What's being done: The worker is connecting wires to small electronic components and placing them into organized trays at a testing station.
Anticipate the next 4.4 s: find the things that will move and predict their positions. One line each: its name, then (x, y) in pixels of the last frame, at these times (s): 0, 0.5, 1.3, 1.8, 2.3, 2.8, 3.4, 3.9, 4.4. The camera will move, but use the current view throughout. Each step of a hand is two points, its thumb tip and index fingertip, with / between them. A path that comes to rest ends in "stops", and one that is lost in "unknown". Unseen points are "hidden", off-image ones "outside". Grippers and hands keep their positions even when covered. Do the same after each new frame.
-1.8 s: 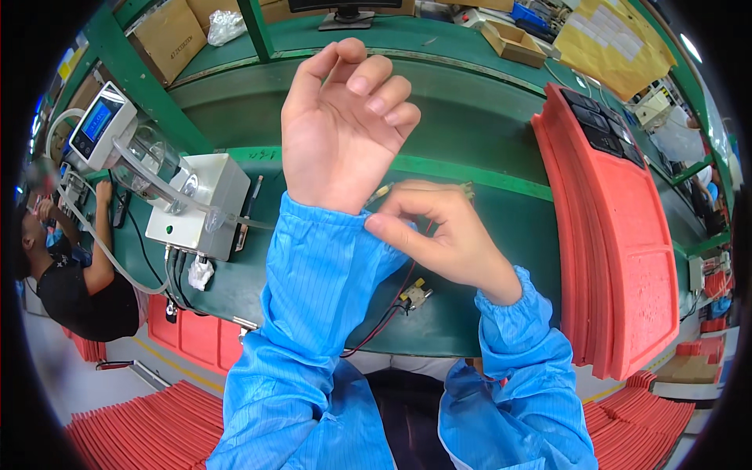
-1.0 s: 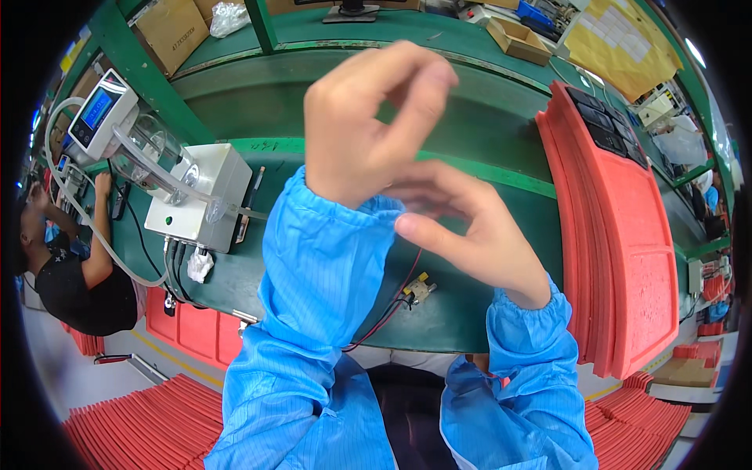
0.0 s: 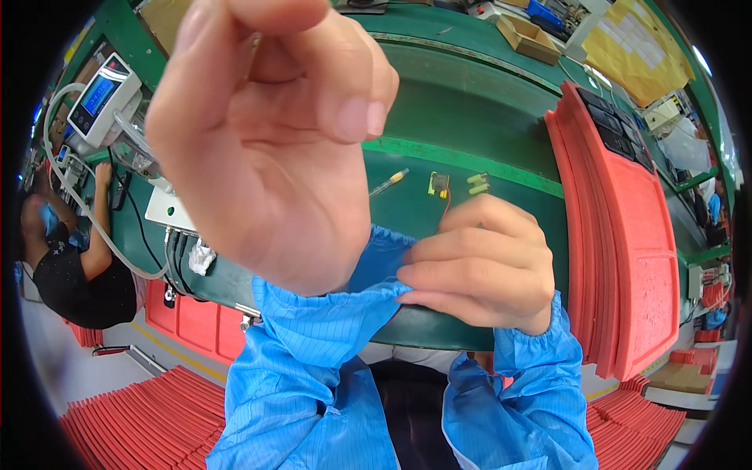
clear tube with yellow tip: (283, 201) (283, 201) (283, 201) (283, 201) (283, 201) (326, 204) (348, 205) (334, 200) (326, 204)
left hand: (157, 55)/(278, 22) (204, 31)/outside outside/(396, 21) (476, 42)/(483, 83) (502, 104)/(491, 103) (546, 291)/(534, 279) (553, 293)/(543, 282) (551, 286)/(540, 278) (547, 288)/(535, 282)
right hand: (404, 286)/(416, 269) (407, 277)/(410, 258) (420, 317)/(447, 300) (415, 293)/(428, 288) (408, 210)/(408, 176) (393, 188)/(391, 187) (409, 188)/(411, 192) (399, 184)/(401, 187) (394, 187)/(397, 193)

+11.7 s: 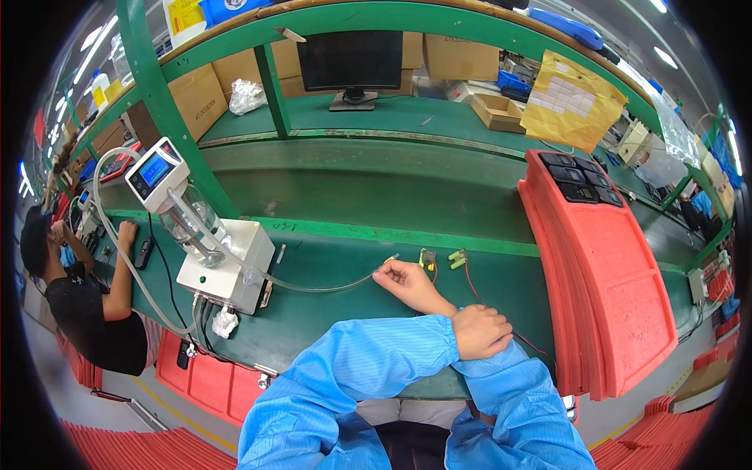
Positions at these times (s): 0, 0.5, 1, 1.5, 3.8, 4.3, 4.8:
clear tube with yellow tip: (323, 290) (309, 307) (310, 308) (316, 295) (319, 297) (316, 301) (313, 308)
left hand: (508, 339)/(498, 336) (489, 364)/(479, 359) (488, 361)/(478, 357) (492, 349)/(482, 345) (494, 348)/(483, 345) (489, 354)/(479, 350) (485, 367)/(484, 364)
right hand: (376, 277)/(377, 278) (358, 298)/(360, 299) (358, 295)/(360, 298) (364, 285)/(368, 288) (367, 286)/(370, 289) (362, 291)/(364, 293) (360, 297)/(362, 300)

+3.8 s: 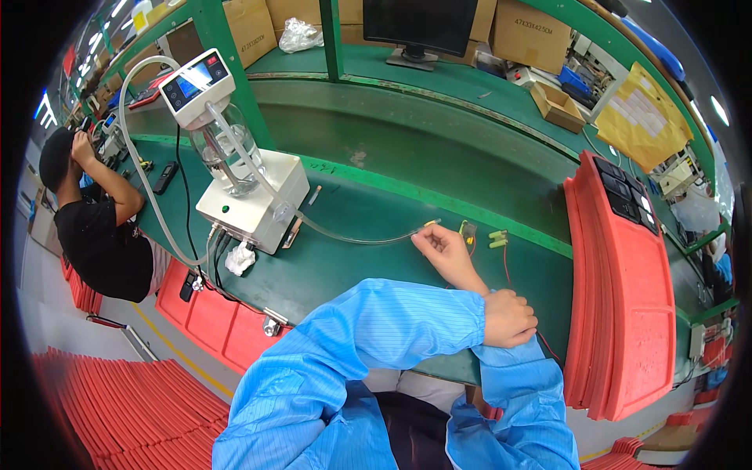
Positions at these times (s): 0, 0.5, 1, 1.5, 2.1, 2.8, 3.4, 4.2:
clear tube with yellow tip: (358, 241) (354, 245) (348, 252) (308, 236) (355, 248) (364, 246) (377, 253) (387, 249)
left hand: (530, 333)/(519, 328) (524, 338)/(514, 332) (522, 352)/(520, 348) (401, 196)/(416, 130) (138, 345)/(85, 257) (157, 351)/(96, 247) (122, 368)/(72, 300) (106, 382)/(56, 318)
right hand: (414, 238)/(416, 243) (408, 243)/(410, 246) (404, 249)/(406, 252) (403, 248)/(406, 253) (407, 243)/(408, 247) (414, 243)/(415, 245) (405, 250)/(406, 252) (397, 251)/(400, 255)

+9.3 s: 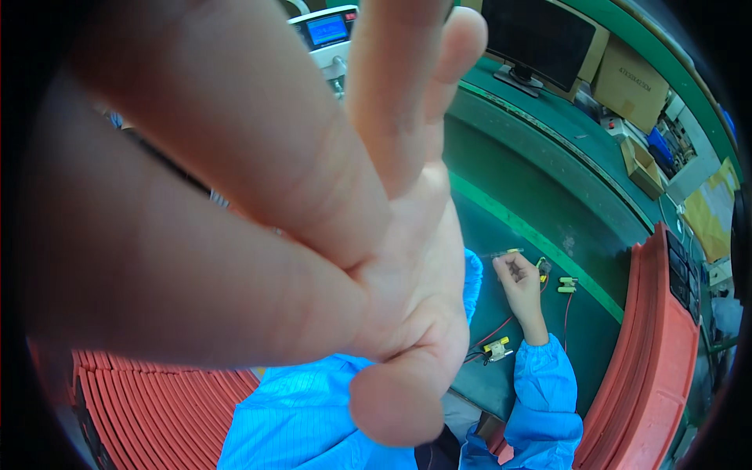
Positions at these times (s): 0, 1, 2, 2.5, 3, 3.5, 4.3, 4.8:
black handheld electronic device: hidden hidden (331, 154) (331, 154) (331, 154) (331, 154) (291, 281) (529, 418)
clear tube with yellow tip: (488, 256) (488, 244) (461, 236) stops
left hand: (149, 413)/(46, 252) (682, 312)/(704, 166) (605, 311)/(619, 280) (588, 296)/(603, 268) (585, 293)/(598, 264) (566, 292)/(578, 257) (289, 300)/(330, 296) (490, 427)/(481, 432)
right hand: (495, 262)/(495, 266) (545, 253)/(545, 257) (554, 297)/(551, 277) (695, 295)/(699, 293) (686, 292)/(691, 293) (655, 276)/(672, 265) (560, 287)/(562, 277) (535, 423)/(548, 420)

